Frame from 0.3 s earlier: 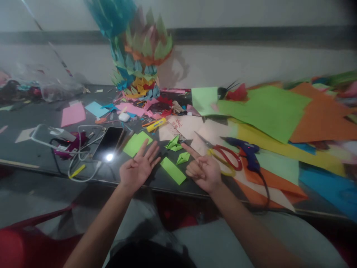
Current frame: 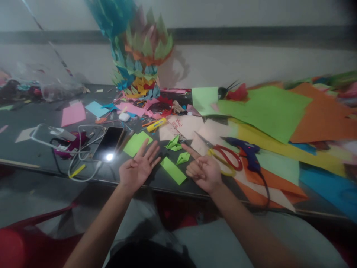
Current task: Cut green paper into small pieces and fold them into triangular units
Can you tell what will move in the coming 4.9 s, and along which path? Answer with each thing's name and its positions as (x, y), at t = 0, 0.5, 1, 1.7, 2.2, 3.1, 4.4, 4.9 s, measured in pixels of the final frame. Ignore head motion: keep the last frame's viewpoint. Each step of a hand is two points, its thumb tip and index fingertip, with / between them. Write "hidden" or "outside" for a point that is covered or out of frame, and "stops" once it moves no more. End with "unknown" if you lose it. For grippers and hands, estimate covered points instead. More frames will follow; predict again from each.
green paper piece for folding: (173, 170) (173, 170) (173, 170) (173, 170) (173, 170) (174, 178) (174, 181) (178, 182)
left hand: (139, 163)/(150, 138) (139, 163)/(150, 138) (139, 164)/(150, 138) (139, 164)/(150, 138) (160, 166)/(169, 156) (169, 163)/(173, 160) (167, 171)/(169, 169) (172, 181)/(173, 175)
right hand: (197, 159)/(179, 147) (197, 159)/(178, 147) (197, 159)/(178, 147) (196, 158)/(178, 147) (186, 161)/(178, 158) (177, 167)/(176, 173) (179, 174)/(174, 172) (180, 174)/(175, 173)

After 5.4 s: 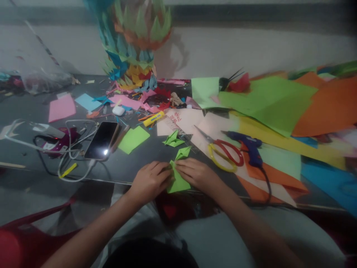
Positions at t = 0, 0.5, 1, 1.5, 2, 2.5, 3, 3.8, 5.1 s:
green paper piece for folding: (177, 180) (178, 180) (178, 183) (179, 178) (175, 178) (182, 177) (179, 166) (178, 178) (178, 181)
left hand: (171, 178)/(173, 172) (171, 177)/(172, 172) (171, 178)/(173, 171) (175, 183)/(175, 168) (170, 198)/(170, 177) (172, 169)/(175, 162) (167, 164)/(169, 158) (172, 164)/(168, 169) (170, 179)/(173, 175)
right hand: (180, 172)/(174, 170) (179, 172)/(174, 170) (178, 172)/(175, 171) (183, 173)/(181, 174) (178, 167)/(171, 161) (181, 176)/(177, 164) (186, 164)/(187, 157) (184, 166)/(186, 172) (184, 175)/(178, 175)

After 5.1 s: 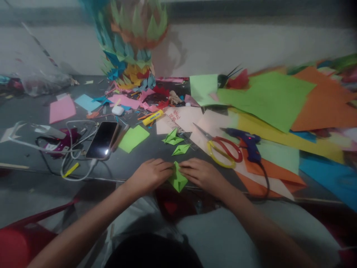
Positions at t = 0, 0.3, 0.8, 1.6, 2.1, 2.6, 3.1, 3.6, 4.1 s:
green paper piece for folding: (178, 178) (178, 178) (178, 178) (178, 178) (180, 181) (179, 178) (182, 175) (179, 172) (183, 172)
left hand: (169, 176)/(173, 173) (169, 176)/(172, 173) (169, 176)/(172, 173) (168, 175)/(173, 171) (175, 180)/(178, 169) (169, 188)/(177, 172) (181, 195)/(178, 168) (178, 203)/(175, 174) (176, 164)/(179, 162)
right hand: (183, 172)/(178, 172) (183, 173)/(178, 172) (183, 174)/(178, 172) (182, 174)/(177, 172) (183, 173)/(185, 177) (180, 167)/(176, 162) (185, 166)/(177, 161) (184, 164)/(179, 162) (183, 167)/(182, 158)

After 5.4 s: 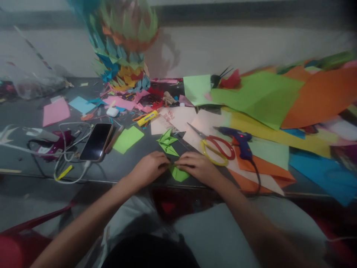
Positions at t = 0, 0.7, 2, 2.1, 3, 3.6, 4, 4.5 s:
green paper piece for folding: (179, 173) (178, 175) (180, 174) (180, 174) (181, 174) (183, 174) (184, 175) (181, 164)
left hand: (168, 166)/(170, 167) (165, 167)/(168, 166) (167, 177)/(174, 167) (167, 177)/(174, 167) (166, 177)/(175, 167) (173, 175)/(179, 166) (177, 176)/(180, 166) (172, 174)/(177, 172)
right hand: (179, 166)/(174, 164) (179, 170)/(173, 167) (185, 169)/(177, 168) (185, 170)/(179, 167) (188, 172)/(189, 170) (192, 174)/(189, 175) (190, 177)/(185, 174) (182, 179)/(178, 170)

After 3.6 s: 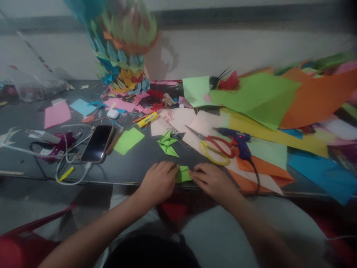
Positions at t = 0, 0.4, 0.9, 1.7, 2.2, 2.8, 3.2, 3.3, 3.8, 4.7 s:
green paper piece for folding: (183, 174) (184, 175) (181, 164) stops
left hand: (173, 175)/(179, 166) (177, 176)/(180, 166) (173, 174)/(177, 172) (175, 175)/(177, 170) (175, 174)/(176, 169) (175, 176)/(175, 175) (175, 176)/(175, 175) (174, 176)/(175, 176) (175, 187)/(178, 178) (176, 185)/(178, 175)
right hand: (192, 174)/(189, 175) (190, 177)/(185, 174) (182, 179)/(178, 170) (188, 170)/(187, 159) (185, 175)/(182, 172) (181, 174)/(179, 173) (180, 167)/(181, 169) (179, 166)/(181, 169) (179, 167)/(181, 169) (193, 165)/(189, 171)

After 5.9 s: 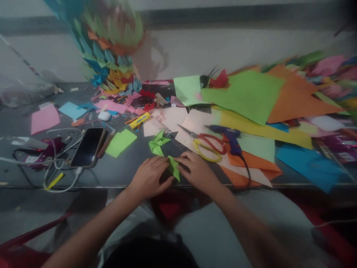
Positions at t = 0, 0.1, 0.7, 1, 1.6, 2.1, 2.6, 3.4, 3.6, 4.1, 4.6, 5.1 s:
left hand: (171, 178)/(172, 166) (171, 179)/(172, 166) (168, 161)/(171, 161) (170, 163)/(171, 165) (170, 164)/(172, 165) (167, 165)/(168, 166) (165, 170)/(167, 165) (168, 176)/(173, 169) (172, 173)/(173, 169) (175, 173)/(174, 173) (172, 169)/(174, 172) (166, 179)/(169, 177)
right hand: (178, 165)/(172, 159) (178, 165)/(173, 158) (180, 161)/(177, 161) (180, 164)/(177, 164) (179, 165)/(174, 165) (182, 165)/(174, 167) (182, 164)/(174, 167) (185, 166)/(178, 164) (185, 165)/(181, 161) (181, 171)/(177, 173) (182, 168)/(180, 169) (180, 167)/(180, 170)

